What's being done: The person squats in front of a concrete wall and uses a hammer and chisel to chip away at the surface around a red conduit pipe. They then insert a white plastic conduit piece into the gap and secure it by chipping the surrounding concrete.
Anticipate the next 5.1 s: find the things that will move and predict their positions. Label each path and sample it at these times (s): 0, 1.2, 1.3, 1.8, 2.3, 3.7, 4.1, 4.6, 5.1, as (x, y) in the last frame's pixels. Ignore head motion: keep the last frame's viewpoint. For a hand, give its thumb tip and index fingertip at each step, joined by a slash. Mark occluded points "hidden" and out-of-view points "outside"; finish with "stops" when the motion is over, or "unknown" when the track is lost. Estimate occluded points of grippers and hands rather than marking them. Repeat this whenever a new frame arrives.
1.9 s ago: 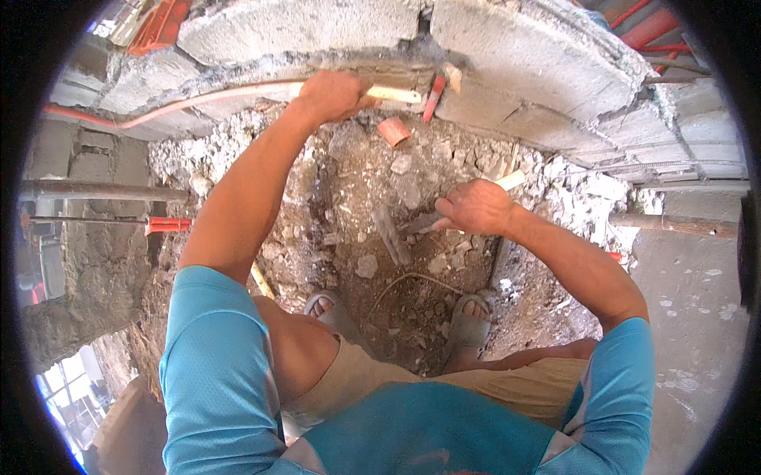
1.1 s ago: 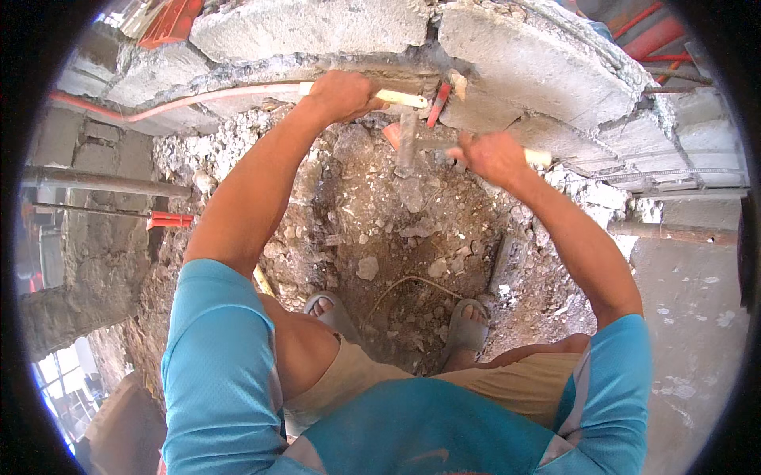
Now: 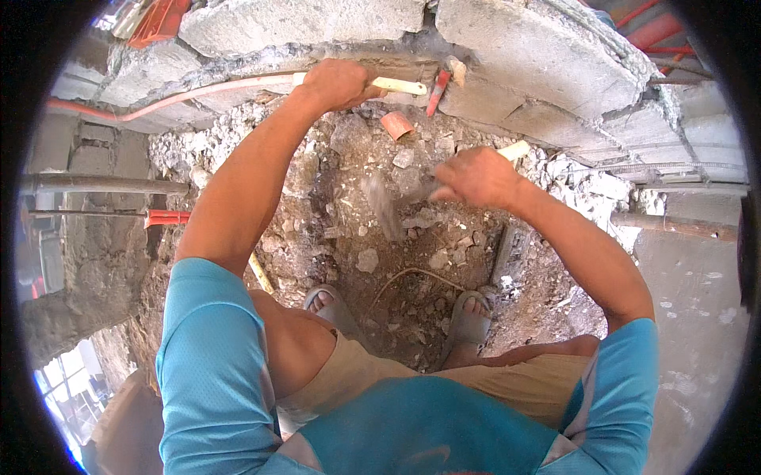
hammer with metal head and pale handle: (422, 191) (427, 163) (420, 174) (421, 159) (433, 132) (461, 155) (457, 158) (457, 159) (463, 151)
chisel with white plastic pipe handle: (376, 82) (359, 82) (357, 83) (360, 75) (366, 73) (378, 85) (380, 82) (386, 87) (388, 93)
right hand: (435, 188)/(451, 170) (441, 176)/(468, 164) (436, 184)/(463, 169) (437, 164)/(461, 152) (443, 146)/(464, 136) (474, 168)/(496, 161) (469, 166)/(493, 159) (469, 167)/(491, 153) (477, 150)/(494, 135)

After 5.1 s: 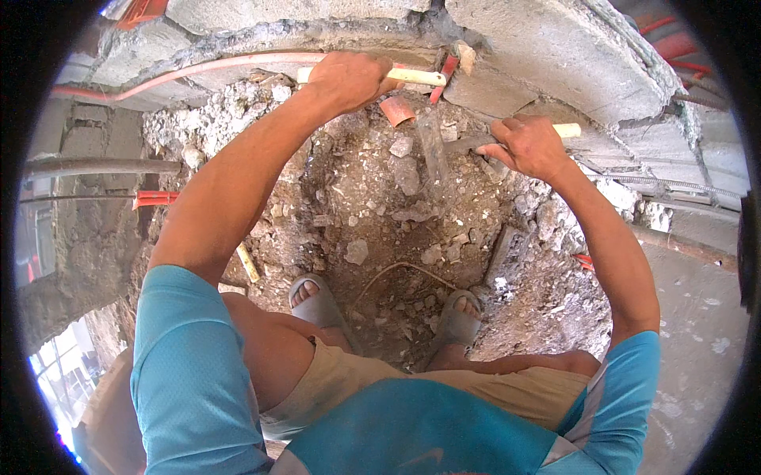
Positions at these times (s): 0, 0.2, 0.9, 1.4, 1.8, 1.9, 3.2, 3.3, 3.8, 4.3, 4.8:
hammer with metal head and pale handle: (468, 144) (472, 120) (458, 159) (474, 110) (437, 209) (439, 199) (458, 141) (451, 100) (453, 122) (461, 153) (458, 146)
chisel with white plastic pipe handle: (391, 75) (395, 73) (394, 72) (398, 61) (365, 74) (364, 77) (381, 59) (378, 56) (384, 55) (372, 49) (379, 64)
left hand: (398, 82)/(377, 71) (401, 81)/(378, 72) (399, 82)/(380, 71) (403, 71)/(382, 63) (372, 84)/(359, 69) (375, 88)/(365, 70) (397, 69)/(381, 59) (396, 65)/(385, 54) (393, 61)/(379, 52) (382, 61)/(372, 46) (389, 76)/(375, 58)
right hand: (484, 145)/(504, 130) (483, 130)/(506, 120) (473, 154)/(494, 137) (482, 134)/(503, 123) (449, 207)/(467, 185) (453, 202)/(473, 185) (458, 140)/(478, 141) (461, 126)/(483, 135) (459, 142)/(484, 148) (470, 167)/(492, 170) (466, 160)/(490, 163)

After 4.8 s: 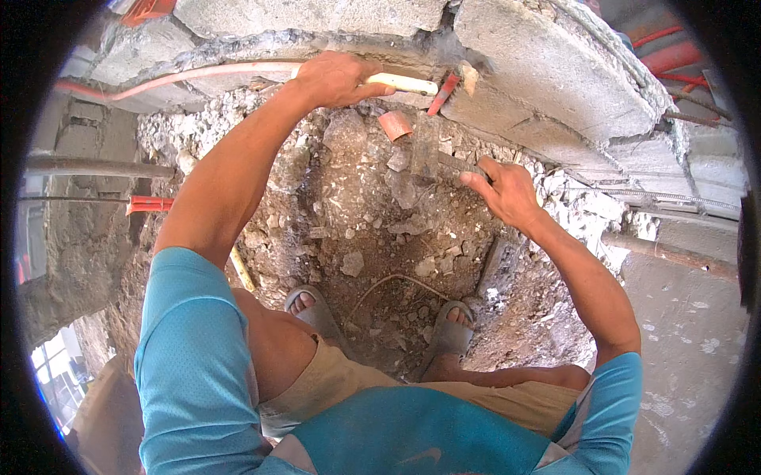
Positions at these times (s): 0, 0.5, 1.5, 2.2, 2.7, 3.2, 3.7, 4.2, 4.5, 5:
hammer with metal head and pale handle: (454, 163) (456, 157) (445, 153) (436, 186) (430, 215) (445, 173) (459, 129) (438, 137) (460, 123) (448, 169)
chisel with white plastic pipe handle: (380, 80) (381, 76) (387, 76) (386, 76) (387, 76) (390, 73) (389, 73) (386, 74) (395, 71) (363, 76)
left hand: (390, 92)/(376, 72) (392, 90)/(378, 69) (396, 88)/(377, 70) (398, 88)/(377, 70) (398, 89)/(380, 72) (402, 87)/(380, 70) (399, 85)/(384, 67) (402, 88)/(386, 67) (404, 86)/(391, 66) (371, 84)/(357, 68)
right hand: (462, 177)/(485, 179) (465, 172)/(488, 177) (458, 157)/(484, 158) (451, 185)/(470, 176) (444, 208)/(465, 186) (458, 167)/(480, 155) (462, 144)/(487, 140) (450, 153)/(476, 149) (461, 141)/(486, 140) (455, 183)/(479, 180)

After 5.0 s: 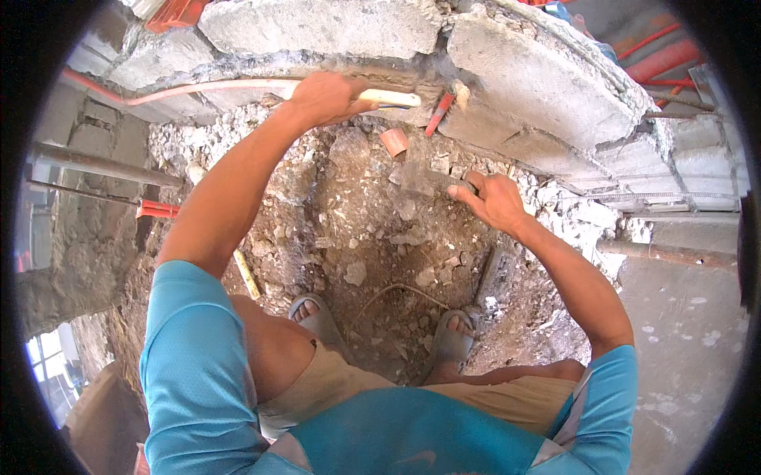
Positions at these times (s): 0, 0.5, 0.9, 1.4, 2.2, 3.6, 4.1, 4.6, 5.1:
hammer with metal head and pale handle: (445, 180) (445, 160) (437, 163) (438, 154) (413, 174) (432, 163) (421, 185) (432, 167) (447, 126)
chisel with white plastic pipe handle: (366, 95) (366, 102) (368, 96) (365, 96) (361, 96) (370, 89) (369, 89) (374, 88) (382, 80)
left hand: (374, 103)/(361, 88) (370, 111)/(363, 94) (374, 104)/(361, 91) (369, 105)/(364, 87) (368, 102)/(361, 87) (379, 96)/(365, 86) (376, 97)/(361, 88) (377, 97)/(368, 86) (384, 87)/(379, 74)
right hand: (451, 192)/(474, 190) (451, 173)/(474, 181) (443, 175)/(466, 179) (442, 167)/(464, 172) (423, 176)/(452, 169) (440, 177)/(464, 172) (431, 186)/(451, 174) (438, 173)/(459, 163) (448, 140)/(472, 144)

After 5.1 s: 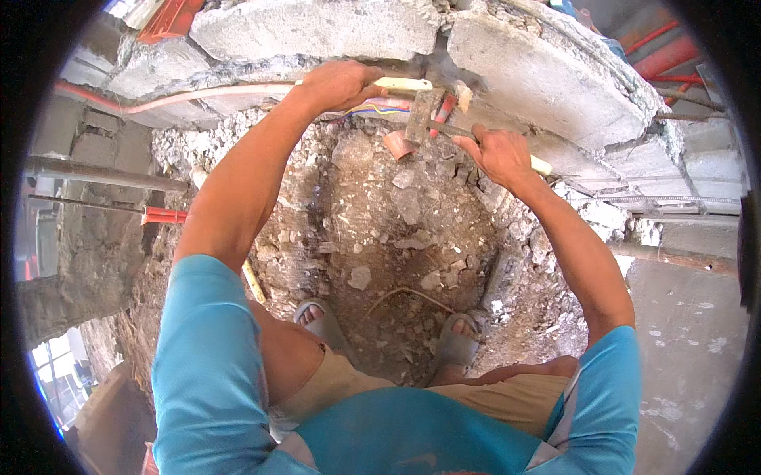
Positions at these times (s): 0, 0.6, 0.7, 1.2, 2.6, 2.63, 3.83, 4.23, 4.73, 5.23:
hammer with metal head and pale handle: (449, 129) (440, 192) (445, 180) (451, 130) (433, 171) (445, 141) (461, 238) (472, 255) (434, 272) (477, 231)
chisel with white plastic pipe handle: (380, 83) (379, 96) (380, 96) (381, 95) (378, 97) (381, 91) (387, 99) (356, 164) (424, 148) (436, 126)
left hand: (383, 90)/(378, 77) (385, 107)/(373, 93) (386, 105)/(372, 92) (388, 105)/(375, 92) (387, 103)/(375, 88) (388, 102)/(377, 86) (396, 107)/(391, 90) (360, 174)/(362, 155) (430, 159)/(422, 140) (443, 134)/(423, 131)
right hand: (450, 144)/(475, 147) (447, 207)/(470, 201) (452, 193)/(475, 190) (452, 153)/(479, 158) (443, 183)/(466, 175) (447, 168)/(471, 165) (474, 249)/(487, 241) (488, 265)/(498, 260) (436, 280)/(437, 301) (473, 242)/(459, 259)

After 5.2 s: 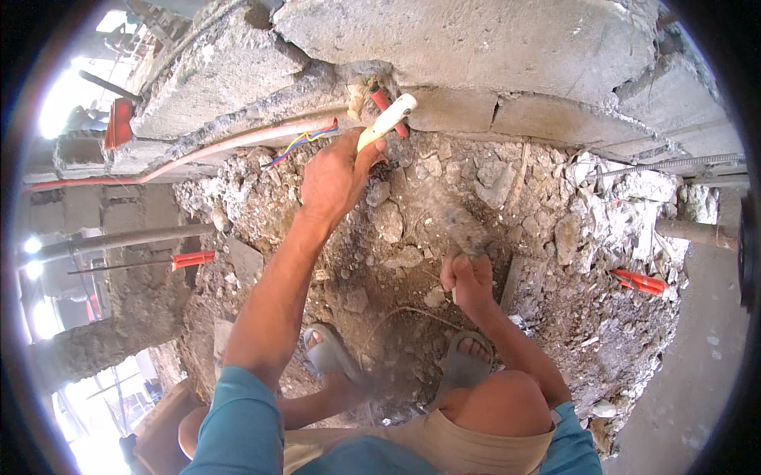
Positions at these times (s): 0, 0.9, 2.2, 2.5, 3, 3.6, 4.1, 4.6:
hammer with metal head and pale handle: (464, 243) (470, 196) (466, 185) (471, 210) (463, 208) (422, 156) (450, 206) (469, 205)
chisel with white plastic pipe handle: (373, 133) (377, 134) (378, 127) (383, 146) (374, 132) (370, 128) (364, 136) (378, 126)
left hand: (380, 142)/(366, 142) (387, 141)/(367, 146) (385, 137)/(368, 144) (389, 155)/(373, 150) (380, 142)/(360, 148) (370, 138)/(352, 141) (369, 148)/(351, 151) (386, 138)/(366, 152)
right hand: (453, 260)/(447, 279) (453, 202)/(437, 217) (457, 200)/(433, 219) (463, 223)/(442, 229) (459, 224)/(431, 228) (426, 175)/(420, 198) (445, 224)/(425, 233) (459, 223)/(432, 228)

